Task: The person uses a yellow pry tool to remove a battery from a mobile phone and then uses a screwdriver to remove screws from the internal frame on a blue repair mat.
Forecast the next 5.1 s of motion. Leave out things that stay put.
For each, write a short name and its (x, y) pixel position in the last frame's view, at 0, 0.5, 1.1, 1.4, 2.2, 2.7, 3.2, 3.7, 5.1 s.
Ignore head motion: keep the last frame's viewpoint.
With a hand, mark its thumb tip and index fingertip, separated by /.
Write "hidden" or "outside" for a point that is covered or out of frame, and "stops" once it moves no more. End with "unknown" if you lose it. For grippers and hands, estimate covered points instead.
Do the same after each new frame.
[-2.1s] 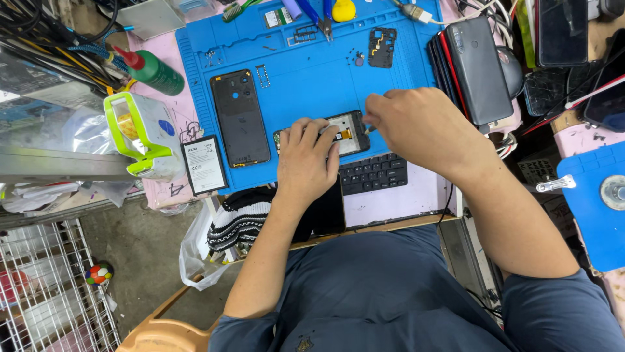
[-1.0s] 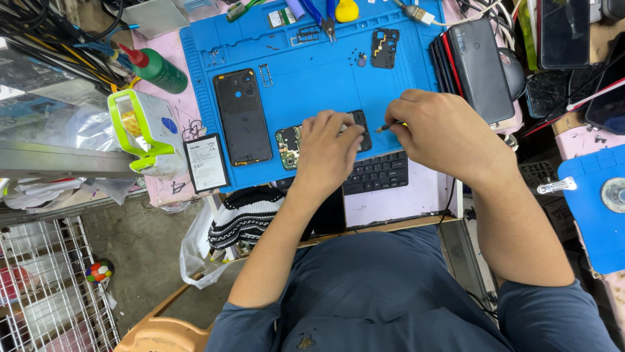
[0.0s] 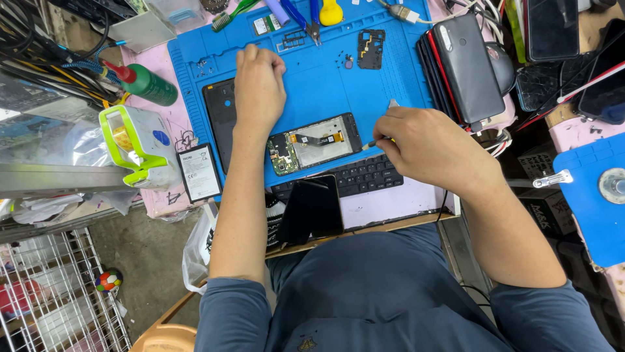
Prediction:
precision screwdriver with red cap: (375, 144) (366, 146) (363, 141) (363, 143) (363, 147) (363, 147) (378, 139) (387, 129) hidden
left hand: (280, 67)/(279, 69) (280, 62)/(283, 60) (360, 150)/(365, 141) (367, 150)/(354, 146) (349, 168)/(347, 136) (357, 163)/(355, 147) (358, 150)/(356, 148) (281, 65)/(279, 64) (336, 117)/(339, 111)
right hand: (380, 142)/(384, 140) (363, 143)/(390, 146) (365, 146)/(372, 136) (370, 146)/(355, 131) (382, 152)/(344, 131) (367, 152)/(368, 137) (385, 145)/(387, 138) (393, 132)/(396, 128) (342, 98)/(361, 85)

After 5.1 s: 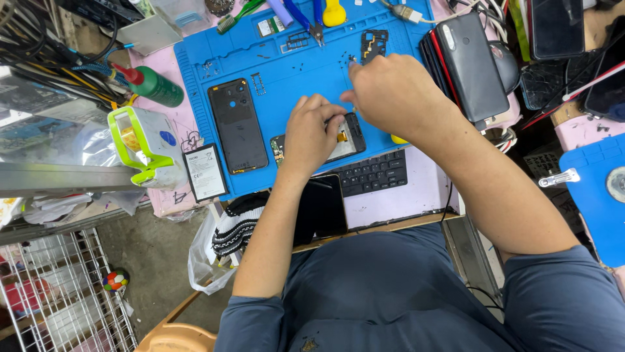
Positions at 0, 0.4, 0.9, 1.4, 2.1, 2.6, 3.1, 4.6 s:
right hand: (347, 99)/(367, 86) (349, 109)/(361, 101) (355, 109)/(352, 100) (360, 106)/(352, 98) (359, 106)/(360, 95) (372, 109)/(353, 102) (364, 115)/(361, 106) (362, 112)/(364, 107)

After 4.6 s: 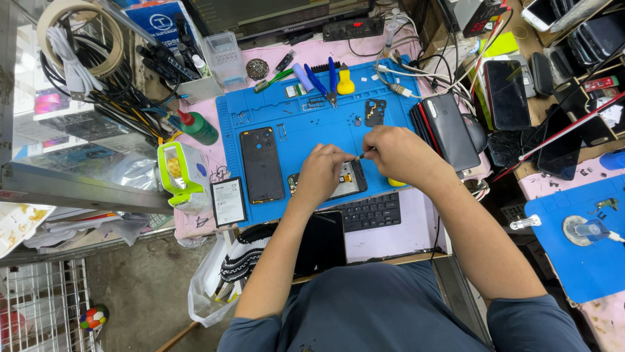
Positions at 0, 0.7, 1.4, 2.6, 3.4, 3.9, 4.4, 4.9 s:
precision screwdriver with red cap: (365, 154) (360, 156) hidden (361, 154) (386, 160) (385, 176) (380, 180) (374, 183)
left hand: (343, 161)/(353, 157) (345, 162)/(352, 156) (365, 151)/(357, 147) (338, 165)/(340, 151) (312, 126)/(313, 121) (304, 121)/(312, 111) (346, 177)/(349, 162) (348, 184)/(347, 167)
right hand: (368, 157)/(370, 153) (367, 157)/(365, 156) (355, 150)/(332, 123) (370, 153)/(348, 142) (391, 163)/(388, 160) (391, 177)/(389, 175) (387, 181)/(384, 179) (382, 183)/(380, 181)

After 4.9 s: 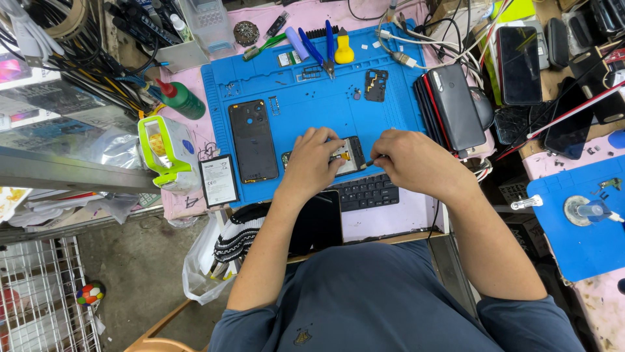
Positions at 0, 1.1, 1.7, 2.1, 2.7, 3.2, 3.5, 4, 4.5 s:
opened phone with exposed internals: (324, 160) (319, 153) (324, 146) (326, 146) (322, 147) (323, 153) (327, 156) stops
left hand: (343, 163)/(343, 145) (336, 155)/(341, 137) (343, 144)/(343, 132) (347, 144)/(346, 133) (342, 147)/(341, 137) (340, 141)/(339, 124) (349, 117)/(344, 116) (347, 118)/(347, 112) (293, 82)/(294, 80)
right hand: (380, 163)/(378, 160) (349, 173)/(336, 167) (375, 150)/(378, 149) (362, 160)/(381, 154) (365, 157)/(373, 142) (367, 156)/(370, 147) (376, 171)/(373, 154) (386, 168)/(378, 153) (388, 166)/(368, 144)

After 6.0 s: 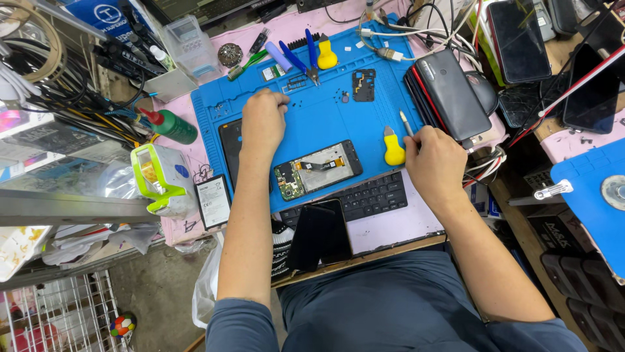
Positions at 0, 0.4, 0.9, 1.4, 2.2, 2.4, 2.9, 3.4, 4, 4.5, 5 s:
precision screwdriver with red cap: (409, 129) (408, 129) (404, 135) (404, 135) (404, 135) (404, 135) (404, 135) (404, 135) (404, 135) (404, 134) (398, 145)
left hand: (283, 107)/(287, 99) (284, 118)/(283, 107) (333, 185)/(312, 147) stops
right hand: (406, 140)/(417, 144) (406, 138)/(415, 140) (335, 153)/(349, 142) (338, 151)/(349, 154) (354, 174)/(359, 166) (349, 175)/(353, 155) (342, 164)/(354, 164) (345, 171)/(360, 159) (348, 169)/(358, 164) (413, 148)/(417, 147) (403, 168)/(407, 150)

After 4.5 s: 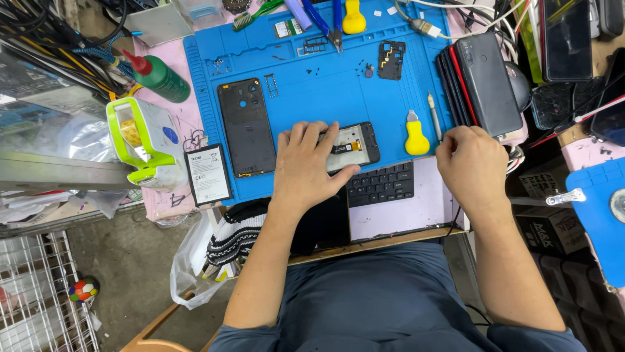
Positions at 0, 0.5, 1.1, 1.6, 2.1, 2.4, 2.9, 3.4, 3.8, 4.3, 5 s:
precision screwdriver with red cap: (436, 121) (429, 134) (415, 122) (404, 124) (397, 125) (375, 134) (376, 132) (385, 128) (387, 129) (400, 129) (457, 121)
left hand: (356, 171)/(335, 127) (357, 171)/(337, 127) (356, 172)/(335, 128) (356, 172)/(335, 128) (356, 172)/(334, 128) (357, 171)/(334, 127) (355, 172)/(332, 128) (356, 172)/(333, 128) (356, 173)/(334, 129) (352, 168)/(334, 128) (305, 77)/(310, 70)
right hand: (445, 139)/(448, 138) (432, 160)/(440, 141) (423, 112)/(428, 112) (408, 113)/(417, 113) (398, 116)/(408, 111) (375, 128)/(402, 128) (381, 142)/(373, 132) (384, 139)/(375, 118) (389, 143)/(384, 122) (395, 136)/(396, 127) (455, 123)/(460, 120)

